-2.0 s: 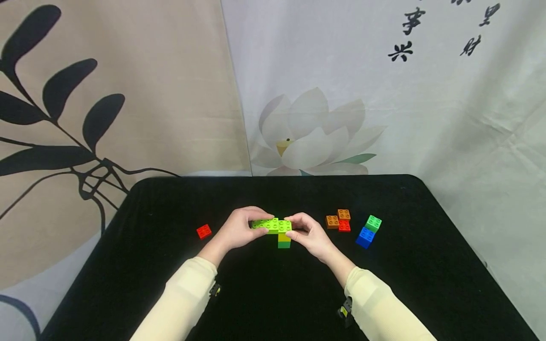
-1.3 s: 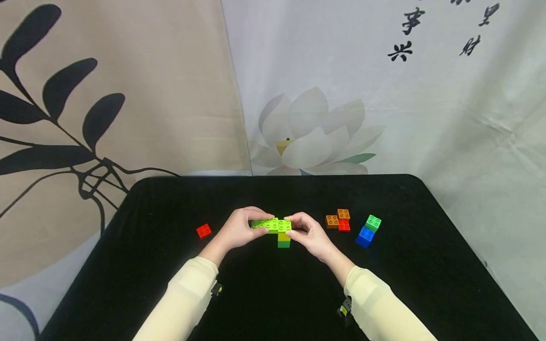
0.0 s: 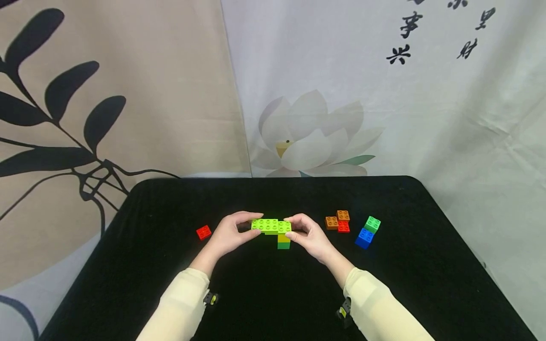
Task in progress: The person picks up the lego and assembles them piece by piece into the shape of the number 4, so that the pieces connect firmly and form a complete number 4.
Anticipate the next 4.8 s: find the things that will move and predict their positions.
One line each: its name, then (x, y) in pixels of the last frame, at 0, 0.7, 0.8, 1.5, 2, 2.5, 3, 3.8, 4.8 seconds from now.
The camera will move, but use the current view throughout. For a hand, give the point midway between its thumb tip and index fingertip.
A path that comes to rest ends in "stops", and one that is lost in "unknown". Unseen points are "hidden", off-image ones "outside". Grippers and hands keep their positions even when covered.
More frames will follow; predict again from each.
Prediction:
red lego brick: (204, 232) (204, 232) (204, 232) (204, 232) (204, 232) (204, 232) (203, 231) (231, 233) (259, 234)
left hand: (256, 224) (214, 214) (208, 214) (201, 225) (201, 230) (200, 233) (199, 232) (227, 235) (253, 229)

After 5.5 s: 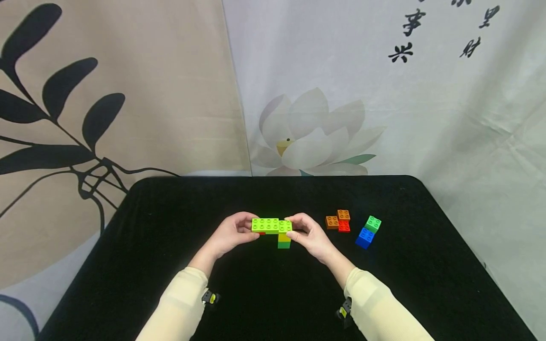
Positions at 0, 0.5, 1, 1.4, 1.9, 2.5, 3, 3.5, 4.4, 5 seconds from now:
blue lego brick: (365, 238) (365, 238) (365, 238) (365, 238) (365, 238) (365, 238) (365, 238) (365, 238) (388, 234) (391, 237)
right hand: (283, 227) (283, 226) (282, 226) (283, 226) (283, 226) (308, 223) (334, 224) (341, 226) (374, 222) (372, 223)

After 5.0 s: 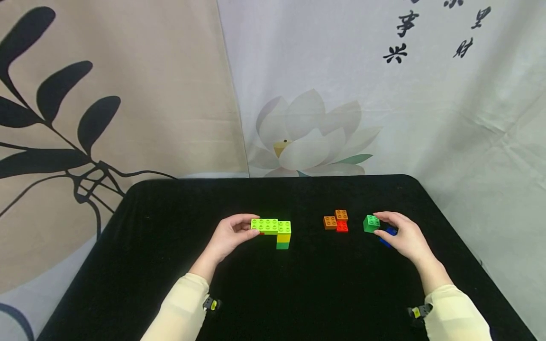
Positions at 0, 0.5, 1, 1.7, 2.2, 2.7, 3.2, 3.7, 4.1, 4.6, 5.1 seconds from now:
red lego brick: (342, 226) (342, 226) (342, 226) (341, 228) (341, 231) (339, 230) (322, 229) (307, 226) (296, 222) (286, 224) (284, 225)
right hand: (370, 223) (348, 223) (339, 228) (337, 228) (337, 230) (334, 229) (317, 228) (301, 226) (289, 223) (279, 224) (278, 225)

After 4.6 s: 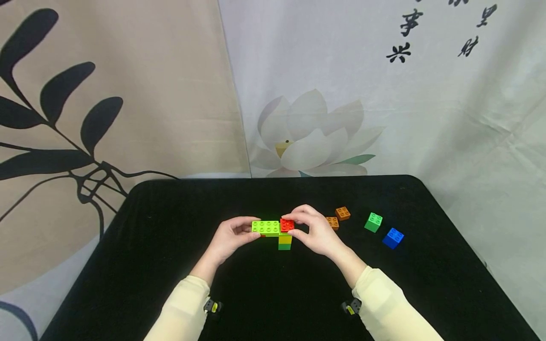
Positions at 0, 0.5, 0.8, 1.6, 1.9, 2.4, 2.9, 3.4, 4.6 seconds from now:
right hand: (281, 225) (279, 226) (279, 226) (279, 226) (279, 226) (279, 226) (279, 227) (279, 226) (353, 221)

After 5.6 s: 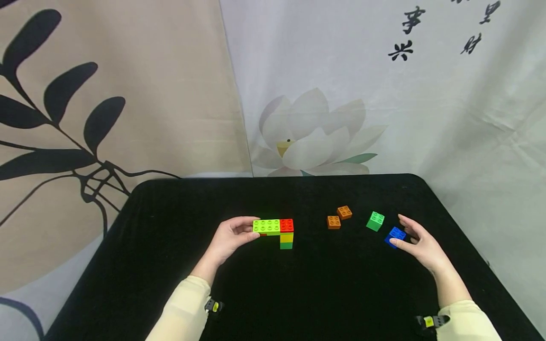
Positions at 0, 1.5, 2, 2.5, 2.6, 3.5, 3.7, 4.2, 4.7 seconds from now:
blue lego brick: (395, 237) (394, 237) (377, 226) (349, 225) (342, 224) (306, 220) (298, 219) (289, 219) (288, 221)
right hand: (390, 227) (389, 234) (373, 220) (345, 220) (337, 219) (301, 216) (292, 216) (282, 216) (281, 217)

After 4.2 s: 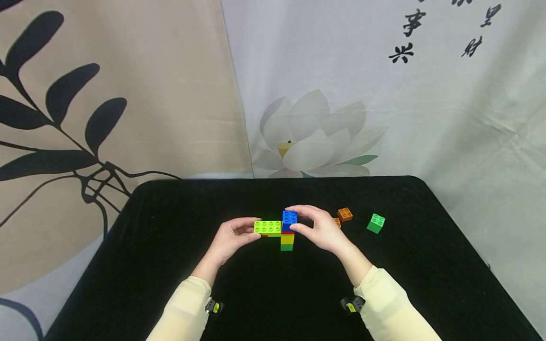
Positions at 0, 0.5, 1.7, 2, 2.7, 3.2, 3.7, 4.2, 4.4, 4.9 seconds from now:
right hand: (283, 217) (282, 219) (282, 219) (283, 219) (285, 219) (309, 222) (354, 215) (370, 214) stops

